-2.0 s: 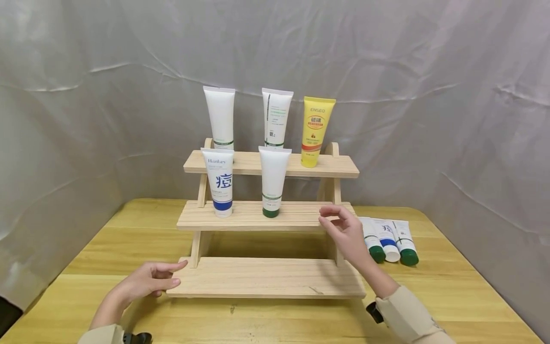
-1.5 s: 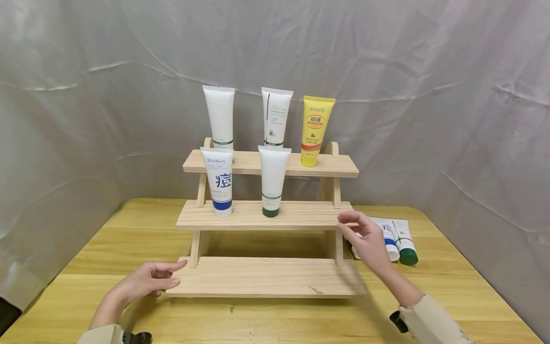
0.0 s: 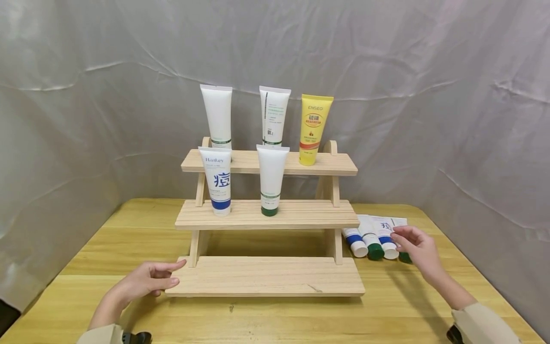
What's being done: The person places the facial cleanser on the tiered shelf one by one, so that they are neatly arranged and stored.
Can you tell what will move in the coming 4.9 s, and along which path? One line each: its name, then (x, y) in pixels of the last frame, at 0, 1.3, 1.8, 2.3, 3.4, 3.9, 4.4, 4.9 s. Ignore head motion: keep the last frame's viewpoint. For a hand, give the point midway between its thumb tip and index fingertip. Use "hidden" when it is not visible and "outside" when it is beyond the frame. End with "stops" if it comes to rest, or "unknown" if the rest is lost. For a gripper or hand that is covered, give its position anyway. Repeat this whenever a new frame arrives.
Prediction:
white tube with green cap: (401, 232) (401, 232) (402, 239) (403, 240) (407, 235) (409, 224) (407, 217) (393, 204)
right hand: (396, 233) (407, 233) (405, 236) (405, 236) (408, 235) (408, 224) (407, 218) (392, 209)

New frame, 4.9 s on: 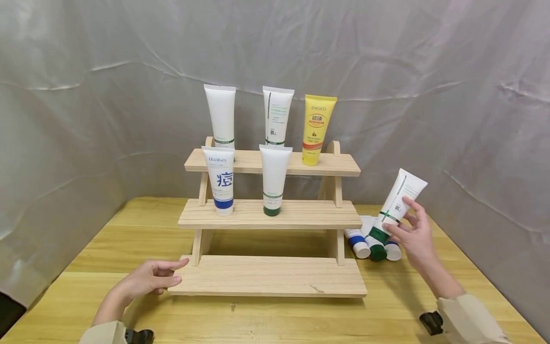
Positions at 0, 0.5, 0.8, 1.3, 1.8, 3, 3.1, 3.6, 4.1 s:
white tube with green cap: (396, 205) (381, 197) (382, 193) (362, 186) (338, 182) (317, 180) stops
right hand: (395, 211) (379, 200) (379, 197) (360, 192) (335, 189) (315, 190) (315, 191) (316, 193) (330, 198)

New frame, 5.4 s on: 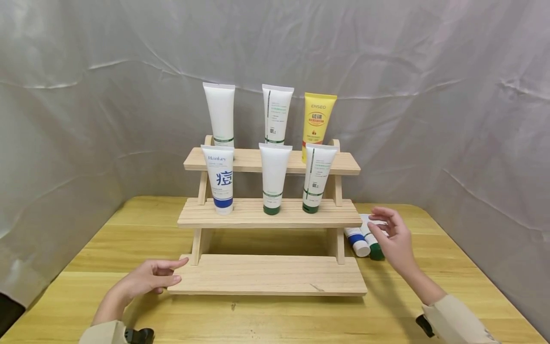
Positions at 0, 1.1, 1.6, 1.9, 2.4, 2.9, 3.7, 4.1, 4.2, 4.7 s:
white tube with blue band: (387, 236) (387, 236) (387, 236) (387, 236) (388, 237) (389, 238) (395, 238) (403, 233) (406, 231) (410, 229)
right hand: (374, 217) (393, 223) (394, 232) (391, 234) (391, 234) (392, 237) (400, 240) (402, 240) (401, 240) (412, 230)

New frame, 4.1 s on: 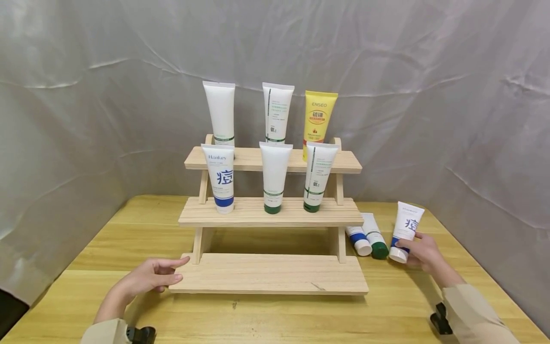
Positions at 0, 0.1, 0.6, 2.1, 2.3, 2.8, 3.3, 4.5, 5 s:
white tube with blue band: (405, 232) (408, 230) (412, 228) (367, 222) (356, 225) (327, 231) (300, 233) (239, 237) (220, 241)
right hand: (404, 239) (403, 239) (414, 229) (363, 231) (353, 233) (325, 238) (298, 239) (238, 244) (222, 249)

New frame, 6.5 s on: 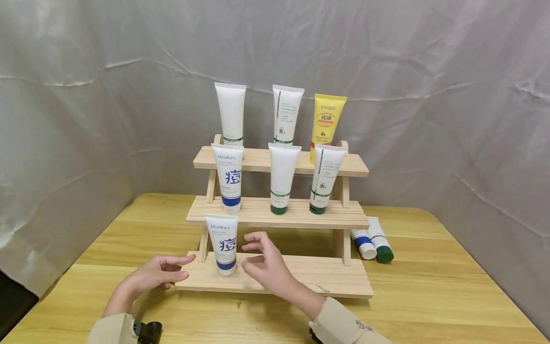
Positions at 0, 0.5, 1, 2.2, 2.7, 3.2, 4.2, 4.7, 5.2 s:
right hand: (246, 251) (257, 255) (279, 254) (342, 257) (363, 254) (376, 248) (384, 232) (379, 233) (379, 236)

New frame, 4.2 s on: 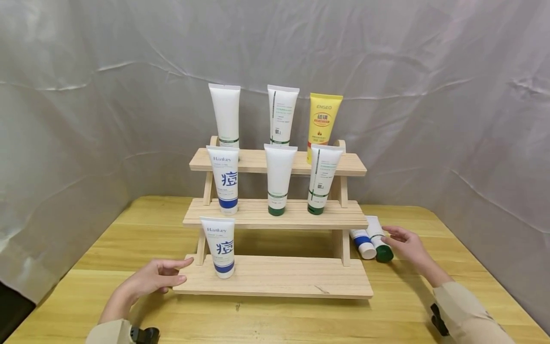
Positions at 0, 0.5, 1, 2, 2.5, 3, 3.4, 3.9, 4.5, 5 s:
white tube with green cap: (378, 238) (378, 239) (379, 243) (388, 248) (388, 244) (396, 230) (400, 228) (395, 230) (377, 232) (352, 235)
right hand: (383, 232) (378, 232) (378, 236) (389, 242) (392, 241) (398, 226) (400, 227) (397, 227) (379, 233) (353, 240)

